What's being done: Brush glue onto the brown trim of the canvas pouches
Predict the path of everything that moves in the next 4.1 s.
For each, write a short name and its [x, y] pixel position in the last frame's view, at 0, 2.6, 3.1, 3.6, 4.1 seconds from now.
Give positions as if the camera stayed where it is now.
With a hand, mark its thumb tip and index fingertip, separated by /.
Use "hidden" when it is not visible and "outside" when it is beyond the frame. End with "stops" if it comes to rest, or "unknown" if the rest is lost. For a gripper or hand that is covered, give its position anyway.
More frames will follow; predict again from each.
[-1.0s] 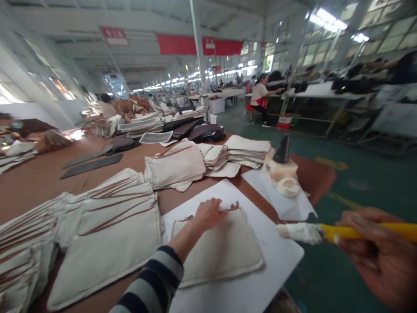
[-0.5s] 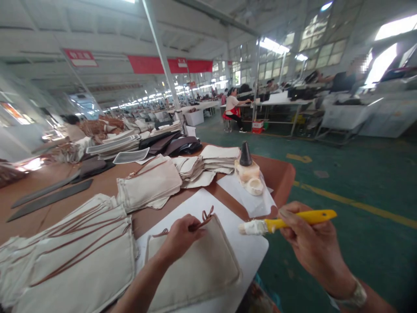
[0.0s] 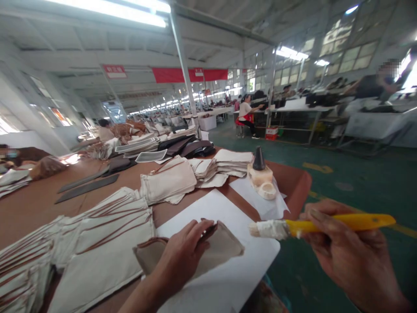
yellow-handled glue brush: [316, 225] [306, 221] [242, 227] [224, 233] [240, 227]
canvas pouch with brown trim: [192, 250] [115, 256] [113, 260] stops
canvas pouch with brown trim: hidden [174, 304] [179, 301] [183, 308] outside
left hand: [204, 240]/[212, 224] [135, 257]/[148, 250] [199, 251]/[195, 249] [204, 263]/[202, 263] [208, 276]/[203, 280]
right hand: [309, 211]/[311, 223] [294, 207]/[299, 214] [237, 219]/[241, 227] [221, 222]/[225, 232] [231, 219]/[234, 229]

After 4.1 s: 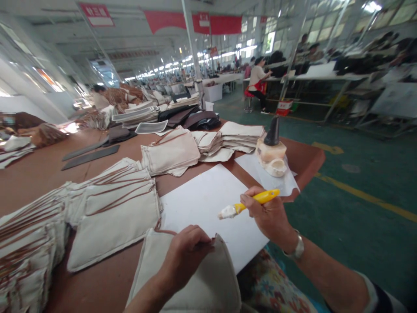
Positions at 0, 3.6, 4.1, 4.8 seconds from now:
yellow-handled glue brush: [249, 203] hidden hidden [365, 179]
canvas pouch with brown trim: [186, 276] [153, 200] stops
stack of canvas pouches: [170, 152] [172, 150] [174, 110] [222, 205]
left hand: [211, 244]/[206, 248] [160, 148]/[156, 146] [158, 85]/[151, 84] [193, 196]/[183, 180]

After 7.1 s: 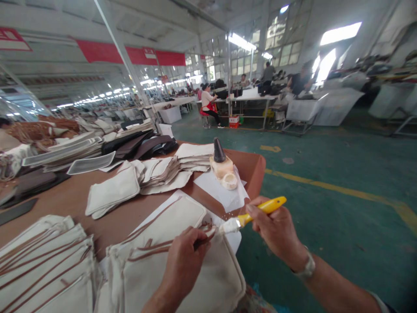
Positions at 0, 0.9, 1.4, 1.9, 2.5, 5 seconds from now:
yellow-handled glue brush: [251, 215] [253, 258] [272, 226] [288, 200] [225, 211] hidden
canvas pouch with brown trim: [189, 278] outside hidden hidden hidden hidden
canvas pouch with brown trim: hidden outside outside outside [173, 295] outside
left hand: [206, 243]/[207, 245] [214, 297]/[220, 286] [144, 211]/[145, 210] [119, 274]/[125, 279] [191, 239]/[193, 240] outside/[37, 304]
right hand: [244, 204]/[244, 214] [250, 248]/[260, 264] unknown

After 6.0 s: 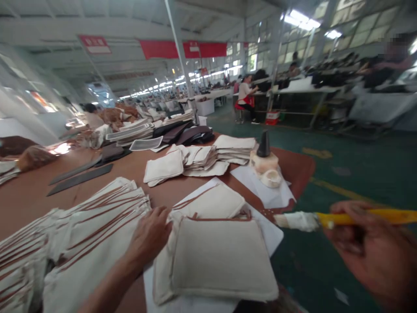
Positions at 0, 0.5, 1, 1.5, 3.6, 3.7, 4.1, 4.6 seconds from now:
yellow-handled glue brush: hidden [336, 227] [349, 232] [298, 227] hidden hidden [310, 216] [278, 216]
canvas pouch with brown trim: [222, 258] [224, 258] [236, 262] [233, 271] [108, 272] stops
canvas pouch with brown trim: hidden hidden hidden hidden [203, 266] [203, 266] [211, 261] [246, 284]
left hand: [171, 226]/[175, 216] [251, 226]/[248, 224] [252, 237]/[260, 237] [251, 248]/[251, 254] [166, 237]/[173, 231] [172, 226]/[177, 221] [217, 212]/[214, 211] [252, 247]/[247, 248]

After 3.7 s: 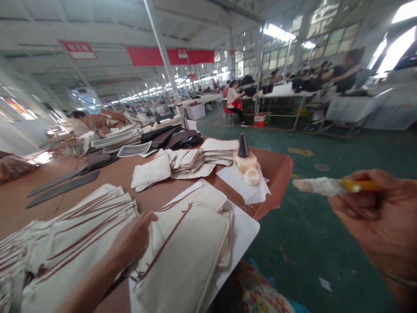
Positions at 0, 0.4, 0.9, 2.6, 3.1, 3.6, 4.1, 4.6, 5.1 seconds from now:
yellow-handled glue brush: hidden [265, 203] [241, 205] hidden hidden [294, 173] [261, 173] [271, 173] [276, 186]
canvas pouch with brown trim: [182, 259] [193, 256] [218, 268] [221, 285] [92, 294] [119, 226] stops
canvas pouch with brown trim: hidden hidden [190, 214] [190, 214] [190, 214] [191, 216] [198, 212] [200, 215] [220, 238]
left hand: [155, 225]/[161, 221] [200, 210]/[198, 210] [222, 235]/[221, 237] [221, 248]/[215, 248] [106, 222]/[95, 243] [188, 195]/[186, 193] [198, 186]/[197, 191] [203, 187]/[203, 191] [217, 213]/[218, 213]

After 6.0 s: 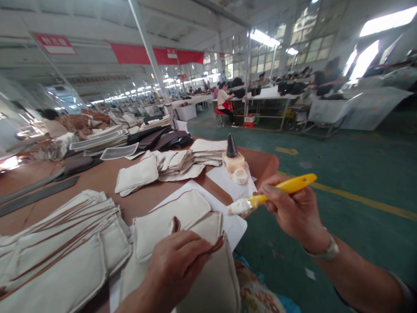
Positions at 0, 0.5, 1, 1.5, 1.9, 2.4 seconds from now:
yellow-handled glue brush: [270, 196] [270, 235] [291, 206] [305, 185] [227, 203] [203, 214]
canvas pouch with brown trim: [202, 278] [180, 267] [208, 248] outside outside outside
canvas pouch with brown trim: hidden [142, 284] [142, 284] [142, 284] [153, 277] [167, 283]
left hand: [208, 250]/[213, 252] [205, 287]/[216, 268] [206, 210]/[203, 208] [107, 250]/[112, 242] [172, 230]/[170, 232] [186, 246]/[185, 248]
right hand: [263, 186]/[260, 194] [258, 221]/[265, 236] unknown

